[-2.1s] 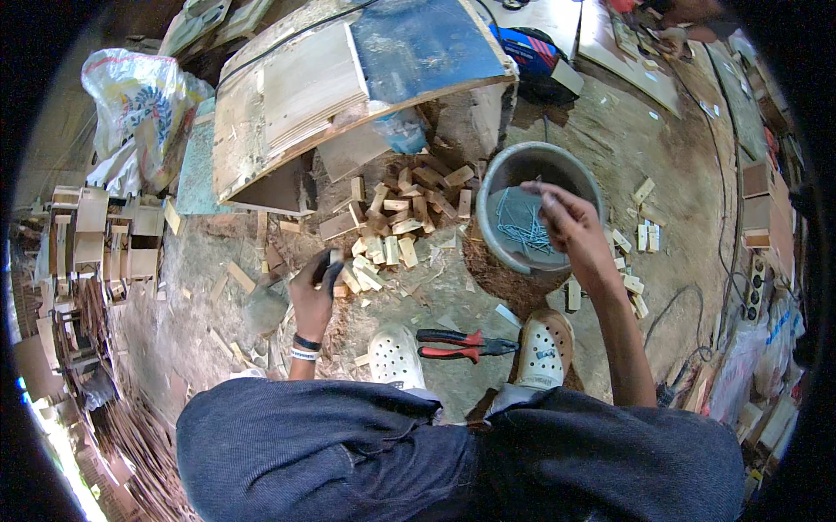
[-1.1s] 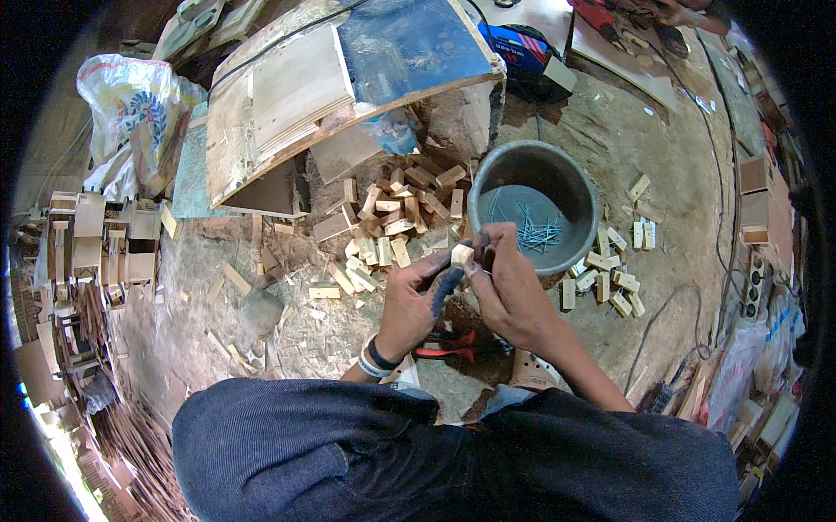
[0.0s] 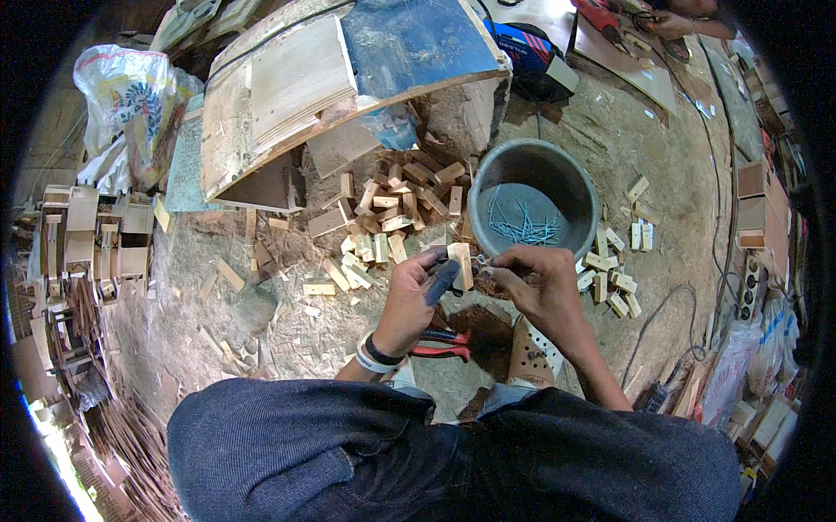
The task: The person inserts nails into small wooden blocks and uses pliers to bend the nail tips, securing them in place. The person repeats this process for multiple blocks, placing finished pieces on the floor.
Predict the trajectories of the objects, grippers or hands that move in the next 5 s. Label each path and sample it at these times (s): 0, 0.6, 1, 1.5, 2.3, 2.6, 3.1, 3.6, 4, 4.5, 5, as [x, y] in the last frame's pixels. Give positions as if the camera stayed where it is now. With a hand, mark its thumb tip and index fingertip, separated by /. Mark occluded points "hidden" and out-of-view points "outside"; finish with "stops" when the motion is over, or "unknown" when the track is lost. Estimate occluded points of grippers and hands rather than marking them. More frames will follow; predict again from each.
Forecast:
small wooden block: [460, 266] [457, 271] [459, 265] [458, 270] [461, 266] [461, 266] [466, 260] [479, 267] [477, 292] [593, 266] hidden
left hand: [457, 263]/[463, 257] [436, 267]/[440, 260] [434, 278]/[439, 267] [438, 267]/[438, 265] [439, 274]/[442, 264] [434, 276]/[440, 266] [450, 274]/[448, 265] [447, 284]/[455, 268] [454, 291]/[461, 282] [490, 319]/[476, 306] [475, 259]/[472, 245]
right hand: [492, 275]/[496, 269] [486, 277]/[493, 276] [484, 277]/[494, 286] [492, 276]/[500, 271] [495, 279]/[503, 279] [493, 278]/[502, 281] [508, 277]/[509, 266] [499, 286]/[506, 274] [493, 291]/[504, 287] [600, 243]/[592, 240] [688, 240]/[690, 230]

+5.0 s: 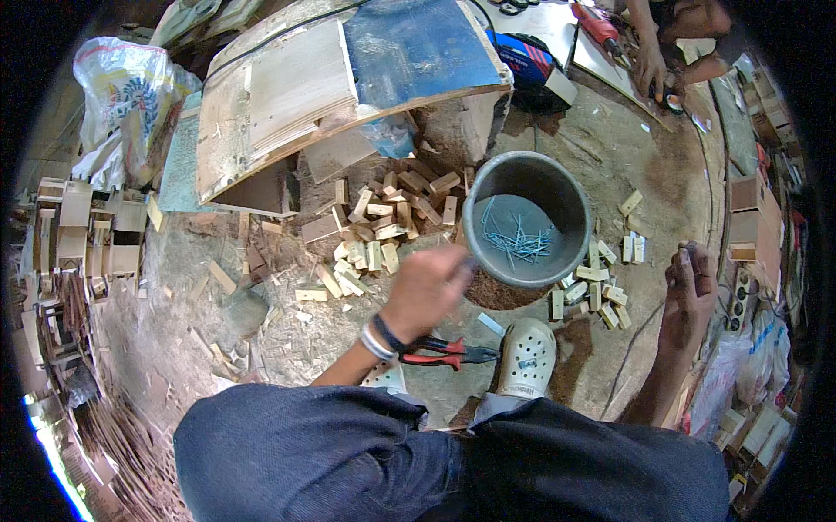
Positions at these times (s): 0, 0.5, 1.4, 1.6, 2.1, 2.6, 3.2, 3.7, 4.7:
small wooden block: hidden [410, 231] [487, 260] [493, 263] [600, 292] hidden hidden hidden hidden
small wooden block: hidden hidden hidden hidden hidden [384, 269] [426, 229] [503, 239] hidden
left hand: [468, 270]/[466, 256] [410, 235]/[406, 224] [482, 269]/[486, 240] [493, 276]/[488, 251] [435, 266]/[425, 234] [376, 274]/[388, 251] [417, 243]/[427, 228] [502, 249]/[498, 227] [405, 222]/[386, 210]
right hand: [680, 256]/[682, 246] [575, 261]/[586, 232] [529, 298]/[520, 281] [503, 298]/[507, 255] [600, 297]/[602, 281] [503, 239]/[493, 227] [537, 235]/[540, 233] [560, 253]/[570, 256] [595, 312]/[608, 268]

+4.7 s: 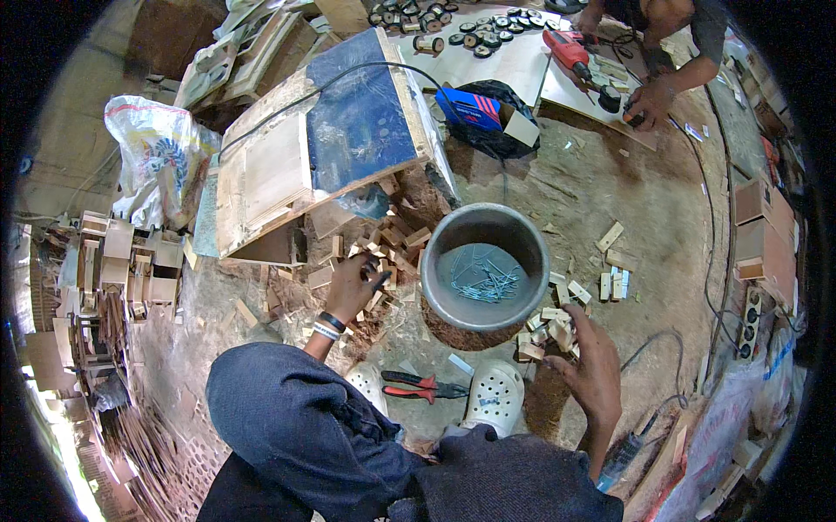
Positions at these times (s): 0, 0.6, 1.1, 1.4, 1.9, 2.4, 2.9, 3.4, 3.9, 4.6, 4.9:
small wooden block: hidden [383, 252] [438, 267] [442, 267] [470, 295] [576, 334] hidden hidden hidden hidden hidden
small wooden block: hidden hidden hidden hidden hidden hidden [373, 243] [447, 281] [447, 283] [565, 327] hidden
left hand: [387, 272]/[373, 262] [374, 264]/[383, 251] [420, 279]/[436, 272] [427, 282]/[441, 272] [460, 311]/[467, 290] [397, 272]/[393, 253] [376, 253]/[374, 244] [440, 281]/[454, 273] [443, 288]/[454, 274] [394, 261]/[396, 247] [367, 277]/[362, 264]
right hand: [557, 353]/[569, 310] [475, 285]/[475, 285] [467, 289]/[479, 287] [465, 296]/[476, 298] [458, 300]/[460, 275] [575, 335]/[592, 306] [482, 287]/[480, 277] [480, 285]/[483, 277] [472, 294]/[478, 280] [562, 328]/[565, 328] [511, 305]/[513, 280]

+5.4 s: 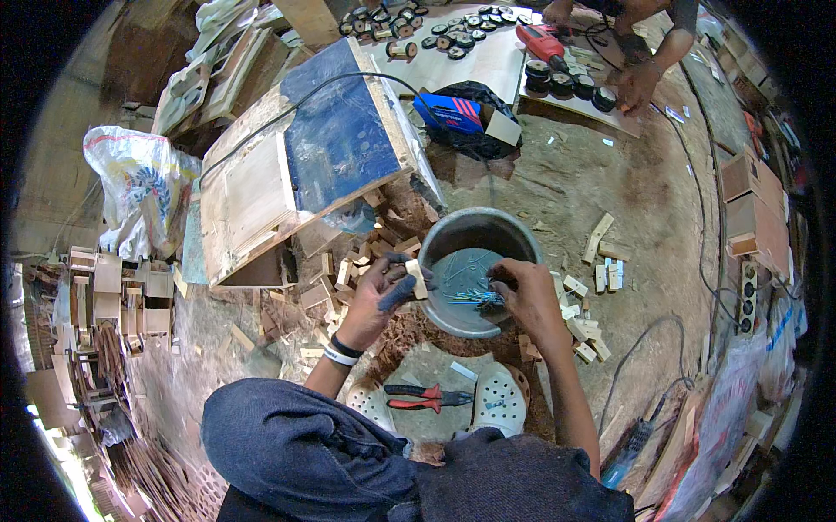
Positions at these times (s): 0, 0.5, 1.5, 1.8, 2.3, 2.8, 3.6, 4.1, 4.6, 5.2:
small wooden block: [415, 278] [448, 304] [454, 301] [449, 302] [448, 303] [458, 341] hidden hidden hidden hidden
small wooden block: hidden hidden hidden hidden hidden hidden [368, 292] [435, 287] [438, 286] [444, 291]
left hand: [410, 277]/[411, 259] [445, 298]/[450, 284] [456, 315]/[454, 295] [454, 313]/[453, 294] [449, 305]/[448, 287] [453, 352]/[457, 312] [370, 295]/[363, 276] [427, 294]/[436, 264] [429, 293]/[443, 269] [444, 302]/[446, 273]
right hand: [498, 289]/[497, 273] [495, 282]/[513, 283] [477, 301]/[504, 324] [481, 301]/[507, 327] [479, 299]/[506, 324] [461, 357]/[468, 321] [482, 297]/[481, 290] [491, 290]/[489, 282] [472, 308]/[478, 270] [459, 312]/[473, 280]

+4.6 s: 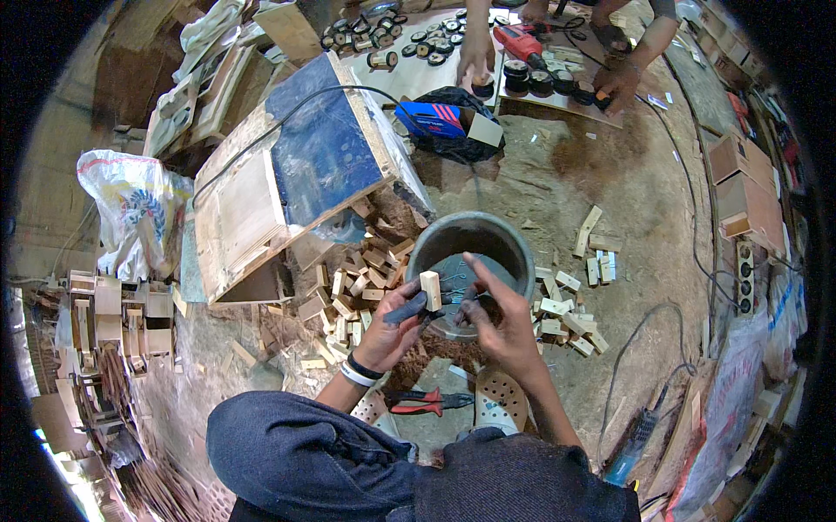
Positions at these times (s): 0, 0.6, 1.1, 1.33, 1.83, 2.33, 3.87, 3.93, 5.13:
red and black pliers: [430, 401] [430, 401] [430, 401] [421, 401] [436, 366] [496, 352] [462, 344] [462, 344] [477, 353]
small wooden block: [430, 290] [436, 295] [413, 285] [380, 276] [386, 301] [422, 320] [401, 312] [402, 312] [399, 319]
thin metal nail: [451, 292] [452, 304] hidden hidden hidden hidden [422, 300] [422, 300] hidden
left hand: [420, 298]/[434, 273] [436, 306]/[437, 277] [396, 291]/[416, 282] [358, 280]/[377, 266] [380, 301]/[382, 285] [416, 306]/[428, 306] [423, 305]/[423, 299] [424, 305]/[424, 300] [395, 299]/[407, 297]
right hand: [464, 310]/[467, 272] [452, 314]/[463, 282] [416, 364]/[437, 324] [437, 405]/[432, 389] [450, 386]/[441, 346] [495, 314]/[482, 328] [471, 384]/[468, 329] [471, 384]/[468, 329] [475, 383]/[470, 352]

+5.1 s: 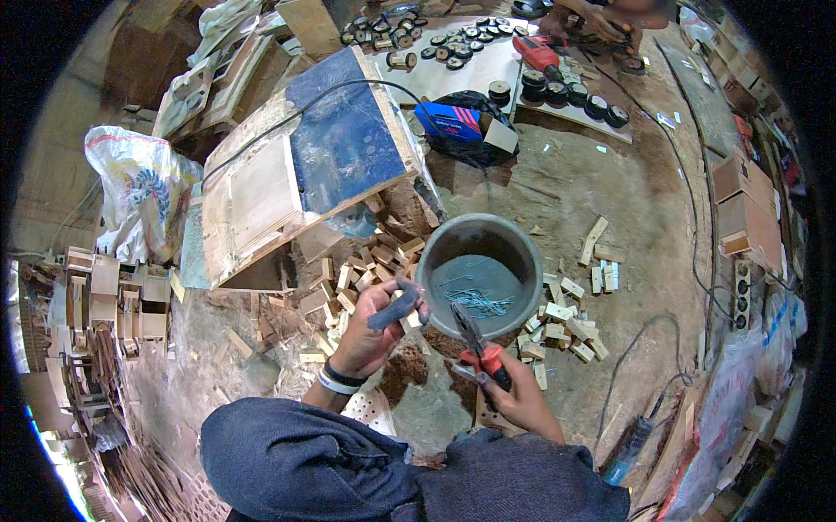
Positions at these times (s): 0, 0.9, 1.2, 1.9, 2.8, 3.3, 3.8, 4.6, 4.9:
red and black pliers: [483, 352] [480, 351] [481, 358] [474, 338] [470, 338] [461, 333] [457, 333] [461, 329] [466, 336]
small wooden block: [410, 313] [418, 372] [413, 380] [420, 312] [424, 344] [421, 337] [417, 333] [421, 339] [418, 340]
left hand: [409, 293]/[419, 292] [440, 366]/[458, 356] [423, 357]/[465, 369] [442, 311]/[437, 300] [432, 325]/[436, 311] [425, 315]/[424, 306] [422, 314]/[418, 304] [423, 316]/[422, 309] [426, 319]/[422, 314]
right hand: [479, 382]/[475, 351] [500, 353]/[476, 325] [501, 355]/[475, 328] [481, 360]/[483, 318] [491, 352]/[480, 308] [479, 349]/[470, 307] [472, 346]/[470, 301] [462, 338]/[470, 323] [469, 354]/[472, 323]

